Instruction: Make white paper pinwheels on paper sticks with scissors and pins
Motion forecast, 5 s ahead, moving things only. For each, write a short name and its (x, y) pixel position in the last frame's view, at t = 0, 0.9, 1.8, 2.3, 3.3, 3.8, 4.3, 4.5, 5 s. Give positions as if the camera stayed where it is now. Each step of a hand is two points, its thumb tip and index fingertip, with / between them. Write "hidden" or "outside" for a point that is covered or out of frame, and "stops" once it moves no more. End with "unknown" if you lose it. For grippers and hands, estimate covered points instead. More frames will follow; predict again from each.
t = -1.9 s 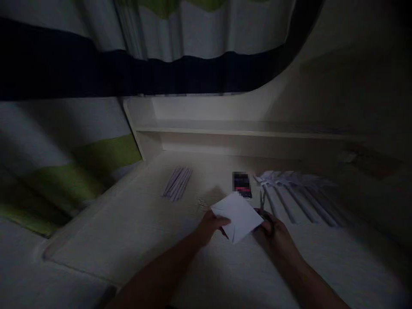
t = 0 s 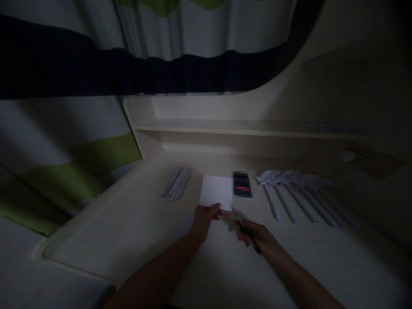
white paper square with diagonal slits: (216, 193) (219, 194) (219, 194) (219, 194) (223, 197) (223, 197) stops
left hand: (220, 204)/(223, 211) (224, 206)/(226, 212) (224, 207)/(226, 213) (224, 207)/(226, 212) (227, 211)/(228, 214) (228, 212)/(229, 215) (228, 212)/(230, 216) (229, 212)/(230, 215) (225, 207)/(228, 211)

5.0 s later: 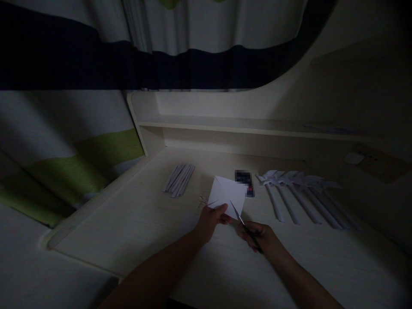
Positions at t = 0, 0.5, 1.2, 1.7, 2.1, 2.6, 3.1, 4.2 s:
white paper square with diagonal slits: (228, 197) (220, 191) (246, 227) (242, 222) (240, 216) (240, 218) (244, 212) (237, 206)
black-handled scissors: (245, 226) (245, 226) (267, 214) (265, 213) (264, 214) (263, 214) (271, 212) (269, 213)
left hand: (227, 205)/(230, 209) (221, 199)/(220, 202) (235, 228)/(237, 228) (233, 224)/(233, 224) unknown
right hand: (239, 233)/(238, 230) (239, 232)/(237, 227) (261, 210)/(254, 210) (254, 218)/(254, 211) (254, 218)/(253, 211) (252, 220)/(254, 212) (257, 216)/(259, 210) (257, 215)/(258, 209)

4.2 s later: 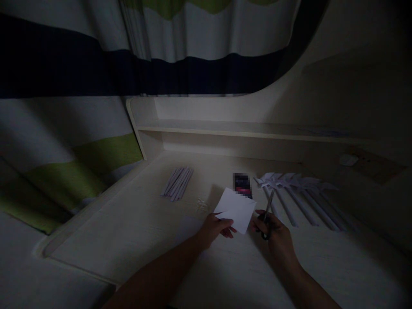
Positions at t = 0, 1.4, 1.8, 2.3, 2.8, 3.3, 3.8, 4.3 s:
white paper square with diagonal slits: (235, 209) (216, 193) (215, 193) (215, 192) (218, 194) stops
black-handled scissors: (267, 215) (244, 227) (242, 229) stops
left hand: (234, 221)/(235, 223) (221, 205)/(224, 211) (220, 205)/(224, 211) (220, 205)/(223, 210) (223, 207)/(226, 213) stops
right hand: (254, 218)/(256, 212) (239, 233)/(236, 225) (237, 236)/(232, 228) stops

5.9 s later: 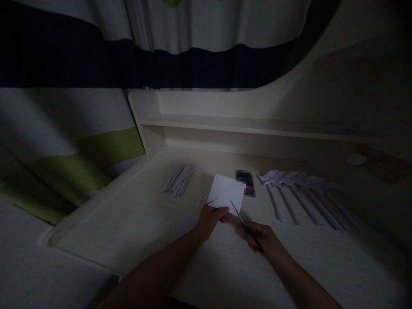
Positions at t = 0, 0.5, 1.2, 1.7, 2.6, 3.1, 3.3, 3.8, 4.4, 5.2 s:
white paper square with diagonal slits: (227, 195) (228, 195) (224, 200) (216, 195) (206, 188) (201, 185) (206, 188) (230, 212) (230, 214) (230, 216)
black-handled scissors: (245, 225) (245, 225) (245, 229) (246, 229) (231, 210) (221, 196) (221, 196) (223, 192) stops
left hand: (229, 208)/(231, 215) (230, 209)/(231, 215) (219, 199)/(220, 196) (215, 202)/(217, 197) unknown
right hand: (239, 232)/(237, 229) (240, 232)/(239, 230) (240, 235)/(240, 235) (241, 236)/(239, 233) (236, 213)/(235, 212) (225, 199)/(223, 199) (223, 198)/(223, 198) (245, 207)/(244, 205) (245, 223)/(238, 214) (242, 225)/(234, 217)

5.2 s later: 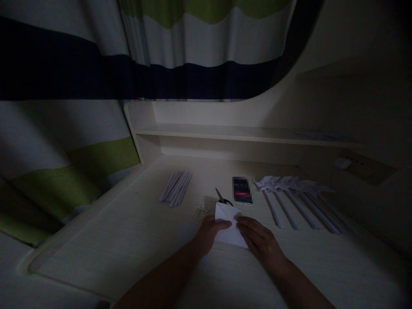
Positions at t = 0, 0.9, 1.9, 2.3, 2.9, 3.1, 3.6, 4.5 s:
white paper square with diagonal slits: (230, 226) (236, 233) (236, 228) (239, 237) (233, 239) (233, 240) stops
left hand: (232, 225)/(234, 221) (234, 234)/(234, 233) (234, 229)/(235, 229) (235, 239)/(236, 235) (233, 237)/(233, 235) (233, 238)/(233, 236) stops
right hand: (244, 234)/(235, 226) (238, 230)/(242, 233) (238, 227)/(243, 232) (250, 217)/(244, 218) (248, 235)/(238, 231) (247, 239)/(235, 232) (245, 238)/(233, 230) (249, 241)/(237, 233)

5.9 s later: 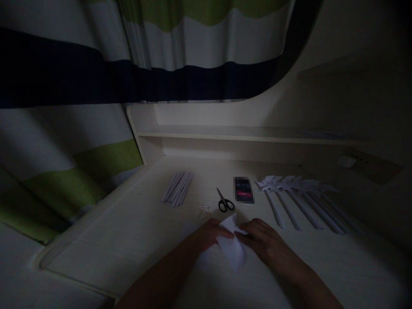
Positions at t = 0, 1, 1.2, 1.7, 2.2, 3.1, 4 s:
white paper square with diagonal slits: (232, 241) (235, 245) (235, 238) (237, 222) (236, 222) (239, 217) (238, 218)
right hand: (244, 240)/(234, 237) (238, 244)/(235, 245) (239, 238)/(235, 237) (241, 226)/(241, 229) stops

